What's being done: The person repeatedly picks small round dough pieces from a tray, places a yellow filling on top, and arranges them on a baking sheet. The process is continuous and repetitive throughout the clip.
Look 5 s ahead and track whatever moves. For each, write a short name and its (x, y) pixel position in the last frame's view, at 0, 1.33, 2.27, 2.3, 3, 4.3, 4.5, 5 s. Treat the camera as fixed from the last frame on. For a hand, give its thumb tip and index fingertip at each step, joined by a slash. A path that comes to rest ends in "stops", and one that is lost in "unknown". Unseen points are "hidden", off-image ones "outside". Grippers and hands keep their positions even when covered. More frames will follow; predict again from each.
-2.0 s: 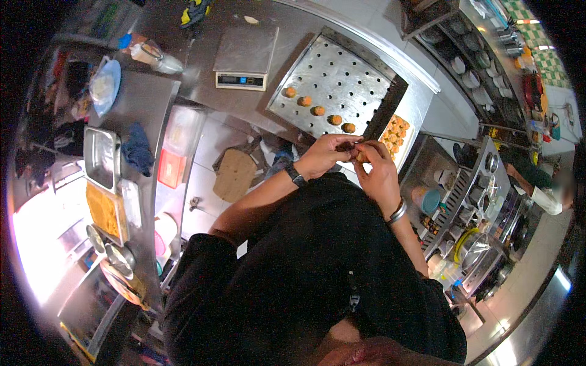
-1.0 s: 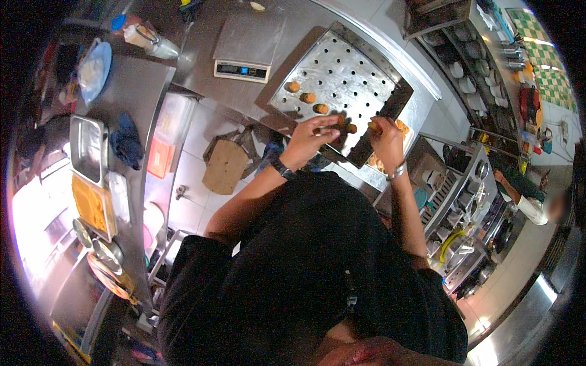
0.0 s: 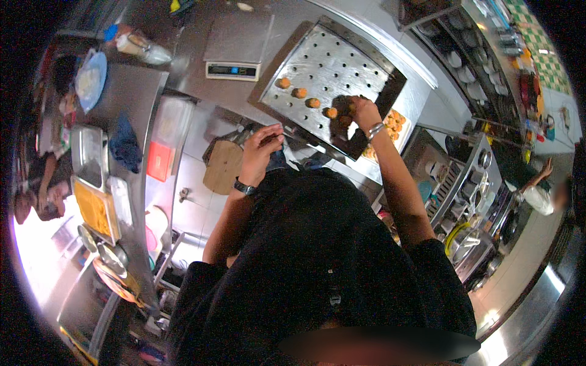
orange dumpling in yellow wrapper: hidden (384, 167) (387, 157) (385, 158) (387, 158) (375, 160) stops
left hand: (281, 138)/(280, 127) (380, 176)/(403, 152) (401, 175)/(407, 161) (400, 175)/(407, 162) (405, 174)/(409, 163) (398, 178)/(402, 166) (402, 179)/(402, 169) (400, 180)/(400, 173)
right hand: (352, 111)/(349, 99) (390, 180)/(398, 164) (389, 169)/(389, 148) (387, 169)/(385, 148) (393, 168)/(395, 152) (381, 169)/(379, 147) (380, 170)/(379, 150) (374, 169)/(370, 148)

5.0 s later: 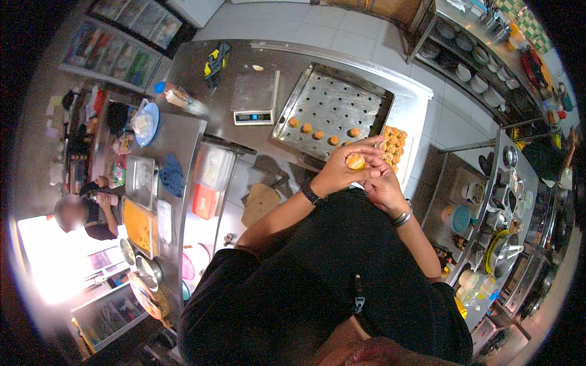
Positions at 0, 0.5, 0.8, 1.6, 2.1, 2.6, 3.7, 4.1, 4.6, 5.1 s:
orange dumpling in yellow wrapper: (355, 161) (352, 161) (344, 154) (334, 150) (349, 155) (346, 157) (343, 128) (339, 128) stops
left hand: (377, 169)/(378, 164) (373, 167)/(375, 164) (350, 140)/(370, 142) (356, 146)/(348, 157) (349, 148)/(364, 143) (347, 154)/(357, 149) (282, 155)/(292, 153) (288, 153)/(297, 152) (330, 153)/(333, 152) (349, 164)/(351, 162)
right hand: (364, 172)/(358, 156) (360, 170)/(353, 160) (354, 169)/(361, 159) (364, 170)/(376, 159) (350, 173)/(360, 135) (347, 167)/(346, 136) (347, 132)/(343, 125) (342, 133)/(339, 124) (399, 178)/(401, 167) (392, 175)/(395, 167)

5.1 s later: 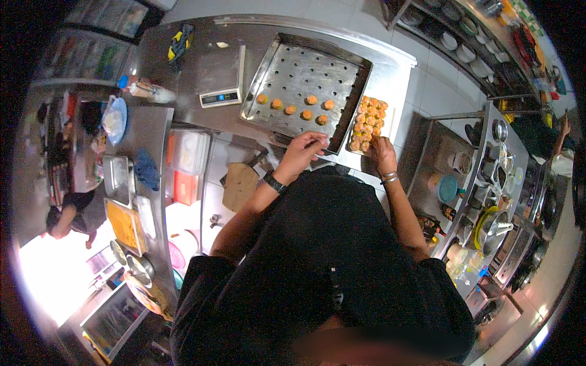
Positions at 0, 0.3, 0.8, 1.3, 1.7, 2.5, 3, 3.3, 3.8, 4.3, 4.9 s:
orange dumpling in yellow wrapper: (374, 145) (373, 140) (321, 146) (311, 135) (318, 143) (310, 147) (312, 148) (313, 147) (308, 148) (300, 139) (312, 151)
left hand: (323, 141)/(326, 138) (335, 160)/(335, 132) (339, 156)/(340, 137) (335, 137)/(330, 135) (341, 153)/(339, 140) (336, 152)/(336, 142) (337, 154)/(337, 145) (337, 154)/(336, 147) (334, 154)/(332, 147) (323, 135)/(315, 137) (331, 157)/(322, 152)
right hand: (373, 148)/(376, 139) (371, 146)/(376, 135) (344, 156)/(333, 132) (325, 147)/(317, 128) (329, 152)/(318, 133) (326, 153)/(317, 134) (322, 157)/(312, 141) (323, 156)/(313, 138) (321, 156)/(312, 138) (331, 136)/(332, 131) (319, 152)/(325, 146)

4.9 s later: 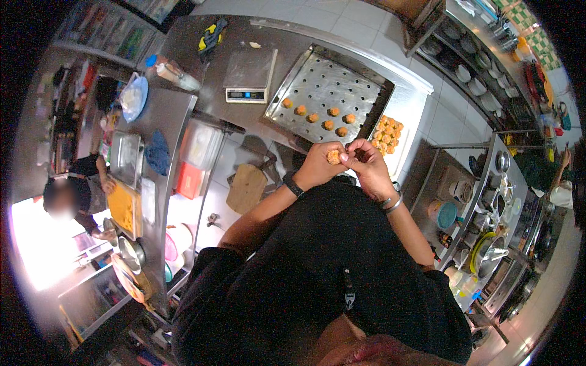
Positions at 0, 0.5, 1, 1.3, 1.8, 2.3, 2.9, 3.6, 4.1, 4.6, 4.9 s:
orange dumpling in yellow wrapper: (334, 156) (336, 155) (331, 157) (331, 154) (309, 138) (325, 142) (335, 143) (329, 136) (330, 105) (329, 108) (323, 104)
left hand: (350, 165)/(342, 159) (350, 160)/(341, 158) (348, 159)/(340, 157) (347, 161)/(342, 155) (304, 123)/(319, 131) (304, 124)/(339, 131) (329, 147)/(337, 137) (325, 139)/(332, 128) (295, 129)/(298, 124) (284, 133)/(287, 130) (297, 129)/(299, 126)
right hand: (342, 157)/(348, 153) (332, 159)/(345, 147) (332, 154)/(345, 140) (333, 155)/(345, 139) (336, 170)/(340, 167) (334, 156)/(344, 121) (336, 153)/(331, 129) (332, 140)/(328, 128) (331, 106)/(331, 101) (331, 114)/(329, 110) (380, 117)/(381, 105)

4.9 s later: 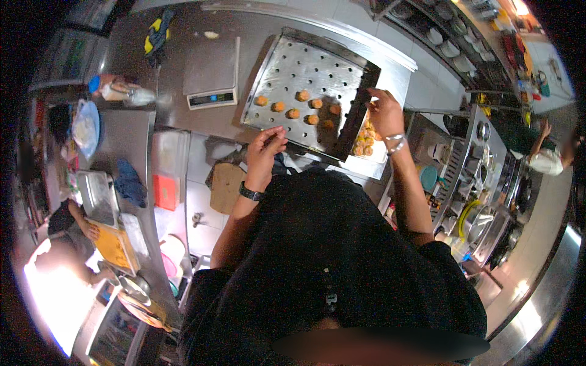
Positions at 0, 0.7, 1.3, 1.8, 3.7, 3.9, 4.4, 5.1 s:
orange dumpling in yellow wrapper: hidden (369, 150) (357, 180) (349, 172) (356, 181) (347, 181) stops
left hand: (281, 135)/(283, 130) (335, 152)/(335, 147) (351, 177)/(358, 157) (363, 161)/(353, 159) (368, 177)/(369, 163) (362, 175)/(362, 166) (363, 169)/(359, 161) (352, 159)/(342, 157)
right hand: (368, 107)/(369, 93) (363, 150)/(369, 145) (360, 184)/(358, 166) (351, 166)/(343, 147) (354, 169)/(342, 155) (351, 172)/(338, 158) (348, 171)/(337, 162) (343, 166)/(356, 150)

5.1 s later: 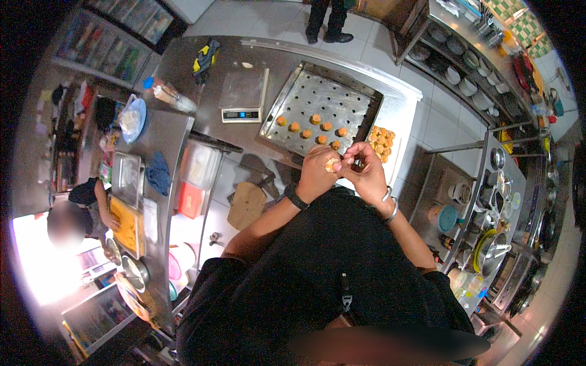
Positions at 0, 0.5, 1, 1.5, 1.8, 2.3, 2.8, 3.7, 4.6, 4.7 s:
orange dumpling in yellow wrapper: (331, 165) (332, 166) (311, 150) (315, 153) (310, 147) (303, 110) stops
orange dumpling in yellow wrapper: hidden hidden hidden hidden hidden hidden hidden (369, 176) (365, 156) (360, 154)
left hand: (347, 163)/(337, 161) (350, 163)/(337, 164) (331, 145)/(331, 151) (303, 140)/(330, 146) (311, 146)/(321, 141) (288, 143)/(293, 138) (279, 148)/(285, 146) (330, 148)/(334, 156) (356, 174)/(370, 146) (362, 170)/(371, 145)
right hand: (335, 166)/(348, 153) (331, 167)/(345, 148) (345, 160)/(357, 143) (319, 166)/(320, 138) (317, 159)/(312, 139) (314, 116)/(310, 109) (308, 118)/(305, 112) (360, 180)/(374, 175) (364, 164)/(377, 154) (362, 163)/(373, 150)

